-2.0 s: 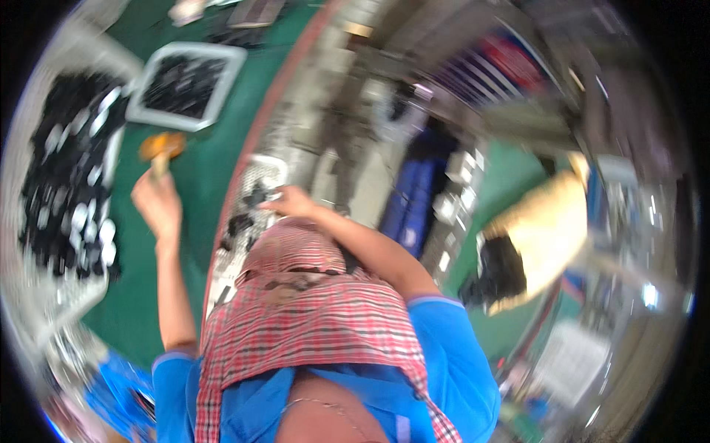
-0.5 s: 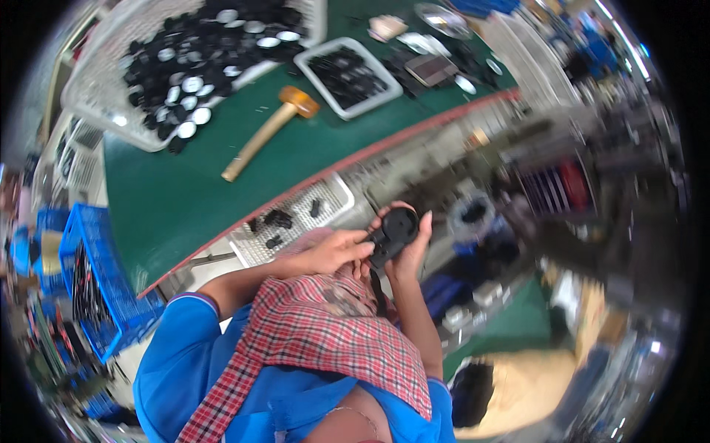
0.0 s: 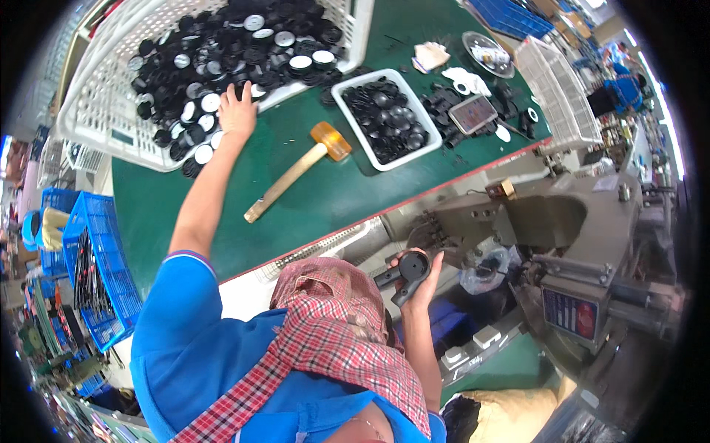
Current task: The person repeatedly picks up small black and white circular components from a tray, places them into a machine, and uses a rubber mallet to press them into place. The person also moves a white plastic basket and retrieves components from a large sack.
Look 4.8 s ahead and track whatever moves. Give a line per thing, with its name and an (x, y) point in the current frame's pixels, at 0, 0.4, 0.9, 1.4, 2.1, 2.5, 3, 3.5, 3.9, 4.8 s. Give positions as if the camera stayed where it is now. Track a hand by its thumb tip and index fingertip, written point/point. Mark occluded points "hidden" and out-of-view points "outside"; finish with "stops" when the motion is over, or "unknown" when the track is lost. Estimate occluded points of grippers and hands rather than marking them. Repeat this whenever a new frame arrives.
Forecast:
black plastic hinge joint: (407, 272) (430, 270) (459, 306) (476, 276) (477, 269) (475, 267) (437, 234) (339, 208) stops
round black and white disc: (237, 92) (364, 200) (451, 299) (482, 270) (485, 265) (483, 263) (444, 230) (342, 201) stops
small black round cap: hidden hidden hidden hidden hidden hidden hidden hidden (372, 127) (337, 199)
left hand: (258, 104)/(253, 85) (358, 185)/(363, 176) (456, 290)/(461, 266) (476, 254)/(478, 249) (484, 251)/(478, 250) (461, 259)/(452, 255) (411, 226)/(414, 222) (390, 134)/(387, 126) (381, 129)/(378, 129) (339, 198)/(326, 203)
right hand: (445, 253)/(412, 251) (464, 256)/(432, 248) (478, 285)/(453, 272) (477, 274)/(482, 264) (484, 267)/(481, 260) (487, 272)/(476, 264) (473, 265)/(474, 265) (478, 257)/(482, 258) (482, 262)/(476, 262) (465, 273)/(474, 266)

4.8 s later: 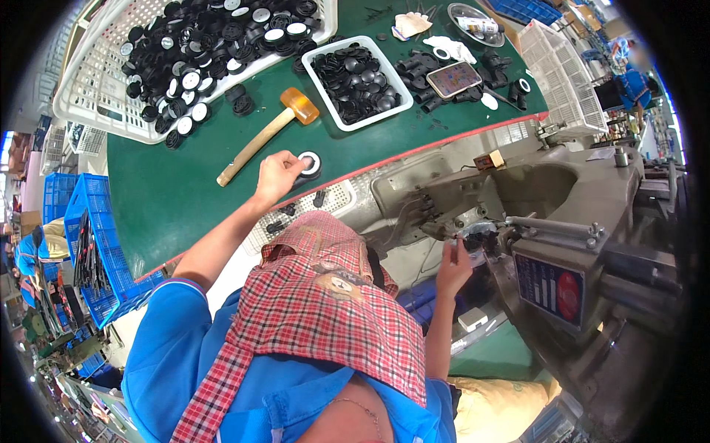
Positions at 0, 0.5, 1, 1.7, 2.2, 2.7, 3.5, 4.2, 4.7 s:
rubber mallet with orange head and wooden handle: (270, 131) (270, 131) (275, 126) (281, 171) (265, 132) stops
black plastic hinge joint: (305, 171) (308, 170) (302, 167) (308, 167) (312, 189) (289, 211) hidden hidden hidden
black plastic hinge joint: hidden hidden hidden hidden hidden hidden (396, 399) (422, 335) (402, 248)
round black and white disc: (308, 163) (310, 162) (307, 161) (310, 161) (316, 186) hidden hidden hidden hidden
round black and white disc: (243, 105) (243, 105) (243, 105) (243, 105) (243, 105) (243, 105) (241, 99) (239, 93) (304, 144)
small black round cap: (307, 163) (310, 161) (309, 161) (314, 176) (318, 186) hidden hidden hidden hidden
left hand: (308, 162)/(297, 168) (311, 160)/(298, 166) (284, 131)/(275, 116) (286, 180)/(270, 176) (272, 141)/(262, 134) (380, 105)/(387, 96) (377, 97)/(375, 86) (260, 101)/(255, 86) (306, 159)/(308, 133)
right hand: (445, 245)/(455, 238) (314, 182)/(321, 152) (308, 179)/(316, 150) (309, 176)/(318, 146) (316, 205)/(329, 179) (289, 207)/(309, 188) (386, 393)/(394, 403) (417, 349)/(434, 331) (424, 263)/(419, 215)

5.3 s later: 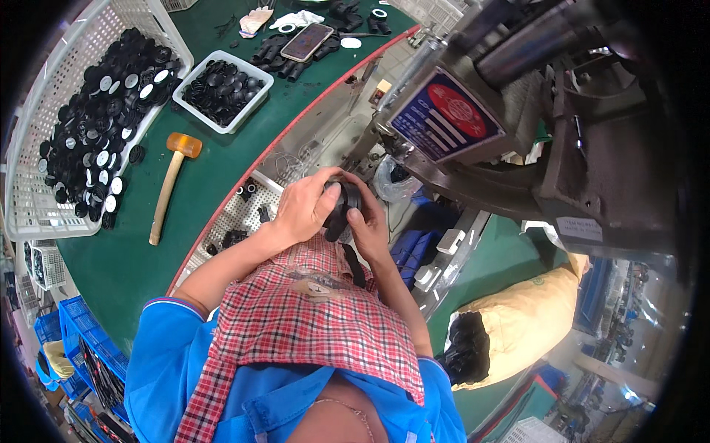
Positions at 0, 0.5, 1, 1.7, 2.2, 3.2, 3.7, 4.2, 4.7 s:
black plastic hinge joint: (342, 206) (337, 206) (374, 168) (372, 173) (367, 165) (201, 185) stops
round black and white disc: (332, 197) (332, 196) (380, 160) (379, 164) (375, 158) (202, 177) stops
small black round cap: hidden hidden hidden hidden hidden (227, 101) (206, 177) (210, 177) (213, 178)
left hand: (336, 188)/(338, 171) (337, 175)/(343, 169) (377, 146)/(380, 144) (356, 179)/(348, 184) (346, 173)/(348, 167) (233, 102)/(232, 101) (206, 173)/(202, 186) (214, 173)/(206, 192) (177, 179)/(170, 178)
right hand: (345, 210)/(347, 176) (351, 192)/(348, 176) (383, 173)/(385, 167) (386, 179)/(384, 174) (396, 175)/(400, 172) (391, 168)/(386, 165) (374, 184)/(378, 170) (248, 197)/(238, 172) (216, 196)/(211, 166)

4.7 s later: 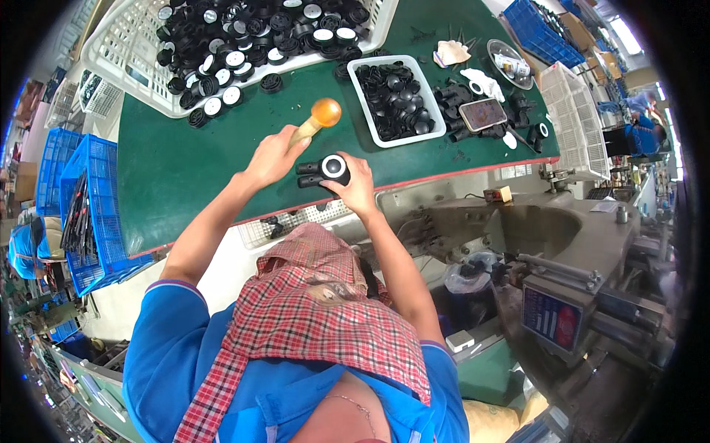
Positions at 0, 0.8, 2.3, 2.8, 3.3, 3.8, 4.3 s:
black plastic hinge joint: hidden hidden (405, 412) (399, 292) (391, 259) (420, 273) (436, 296)
round black and white disc: (272, 83) (272, 83) (272, 83) (272, 83) (272, 79) (400, 245) (436, 292)
left hand: (304, 145)/(295, 136) (308, 135)/(296, 127) (402, 352)/(411, 344) (383, 287)/(373, 295) (283, 89)/(286, 73) (395, 255)/(421, 232) (451, 296)/(464, 263)
right hand: (324, 184)/(339, 155) (328, 193)/(346, 166) (411, 424)/(417, 413) (439, 283)/(414, 270) (439, 246)/(401, 237) (459, 268)/(433, 256) (472, 285)/(442, 271)

